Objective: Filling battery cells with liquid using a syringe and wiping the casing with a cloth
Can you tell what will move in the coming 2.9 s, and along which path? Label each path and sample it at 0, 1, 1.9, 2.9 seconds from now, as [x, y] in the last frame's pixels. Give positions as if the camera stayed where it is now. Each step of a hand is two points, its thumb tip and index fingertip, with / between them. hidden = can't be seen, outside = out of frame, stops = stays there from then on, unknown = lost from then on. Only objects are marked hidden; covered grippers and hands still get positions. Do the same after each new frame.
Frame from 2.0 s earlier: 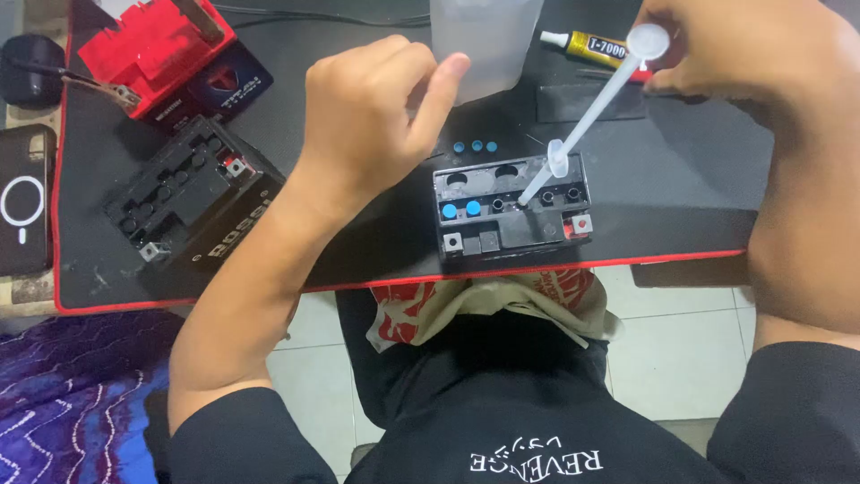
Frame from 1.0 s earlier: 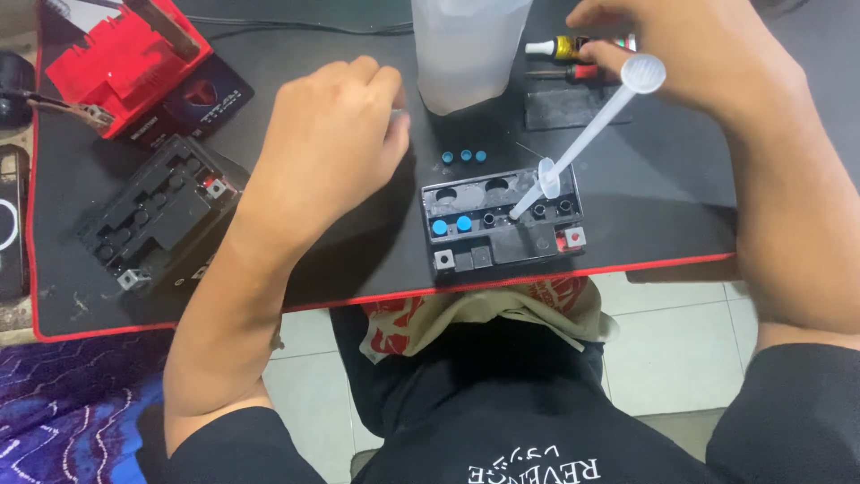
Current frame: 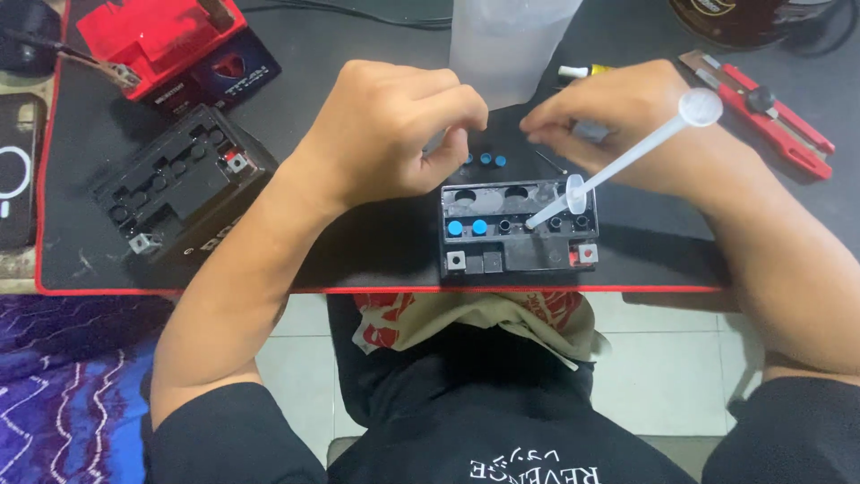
left hand: [447, 121]/[467, 122] [493, 122]/[496, 119] [482, 85]/[492, 92] [497, 114]/[475, 125]
right hand: [537, 132]/[530, 132] [539, 111]/[561, 100] [556, 92]/[598, 93] [566, 193]/[774, 70]

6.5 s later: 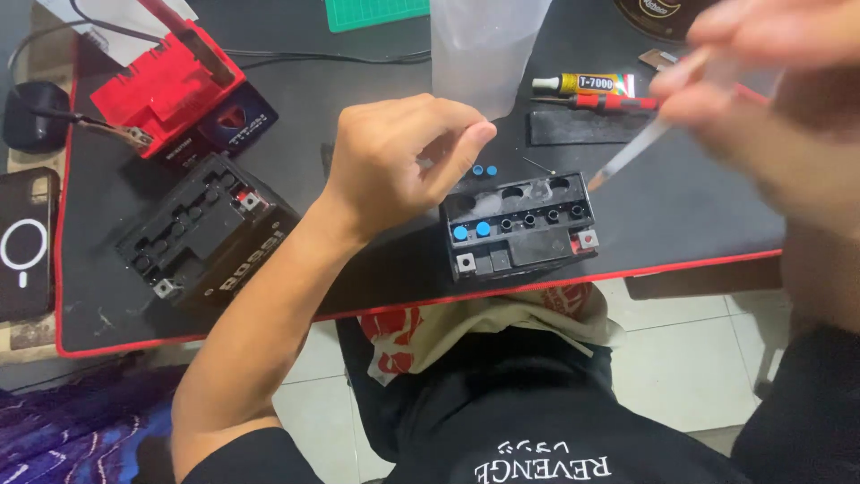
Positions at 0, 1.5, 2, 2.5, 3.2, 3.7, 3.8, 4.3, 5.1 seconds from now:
clear plastic syringe: [665, 121] [614, 162] [624, 145] stops
left hand: [482, 122]/[474, 137] [580, 199]/[580, 189] [577, 204]/[571, 198] [461, 91]/[473, 104] [498, 113]/[475, 133] [501, 119]/[482, 134] stops
right hand: [680, 116]/[757, 40] [586, 182]/[634, 144] [662, 64]/[665, 78] [597, 4]/[607, 22] [541, 133]/[528, 107] [536, 143]/[520, 123] [537, 142]/[520, 122] [533, 147]/[516, 125] [532, 149]/[518, 128]

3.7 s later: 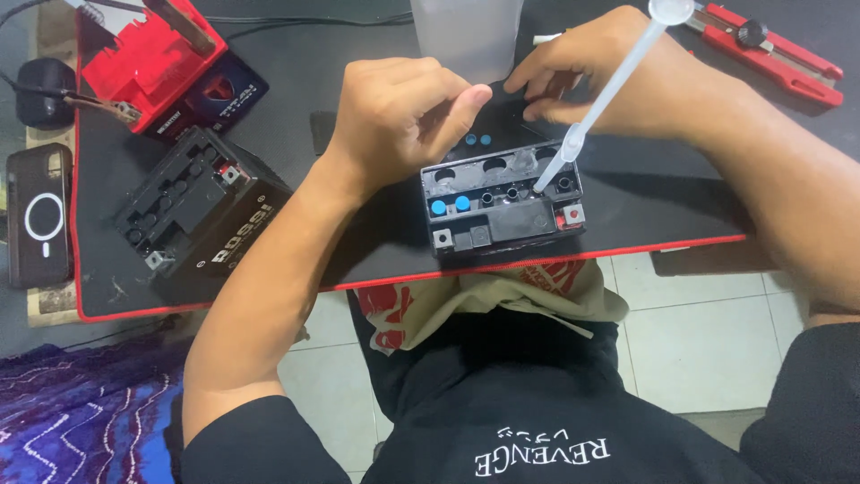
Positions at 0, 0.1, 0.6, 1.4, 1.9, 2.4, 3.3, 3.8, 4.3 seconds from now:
right hand: [532, 113]/[514, 91] [533, 112]/[513, 89] [529, 117]/[510, 93] [527, 120]/[511, 96] [528, 118]/[509, 96] [527, 120]/[510, 95] [528, 121]/[510, 96] [535, 76]/[527, 62] [564, 188]/[572, 71]

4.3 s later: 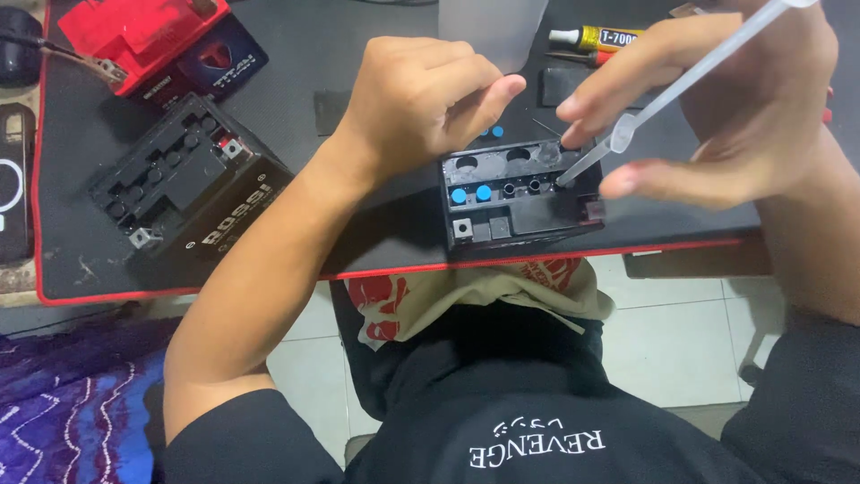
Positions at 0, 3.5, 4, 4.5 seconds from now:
clear plastic syringe: [661, 101] hidden hidden outside

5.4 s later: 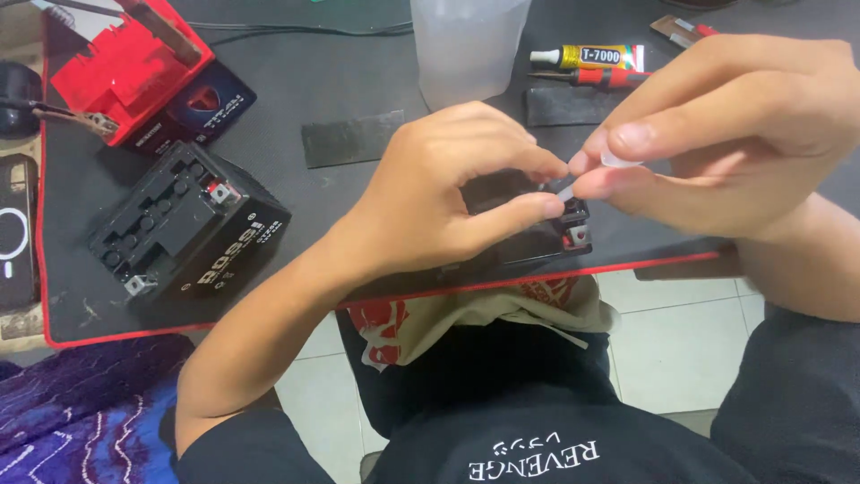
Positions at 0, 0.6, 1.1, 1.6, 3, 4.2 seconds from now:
clear plastic syringe: [611, 161] [596, 173] [627, 148] stops
left hand: [560, 203]/[557, 180] [569, 211]/[566, 195] [563, 211]/[566, 196] [524, 164]/[548, 120] [496, 117]/[494, 149] [499, 122]/[491, 153]
right hand: [567, 172]/[623, 141] [577, 179]/[604, 153] [689, 134]/[701, 115] outside/[586, 55] [493, 107]/[500, 118] [495, 106]/[508, 125]

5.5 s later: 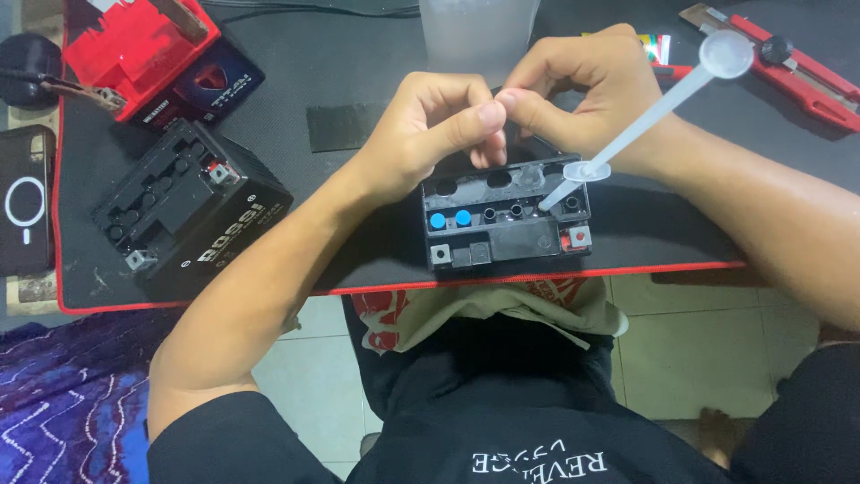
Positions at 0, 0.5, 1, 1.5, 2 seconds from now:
left hand: [499, 113]/[492, 145] [498, 114]/[490, 148] [491, 102]/[509, 138] stops
right hand: [499, 93]/[511, 114] [500, 94]/[511, 115] [547, 47]/[543, 71] [621, 219]/[564, 119] [588, 205]/[594, 33]

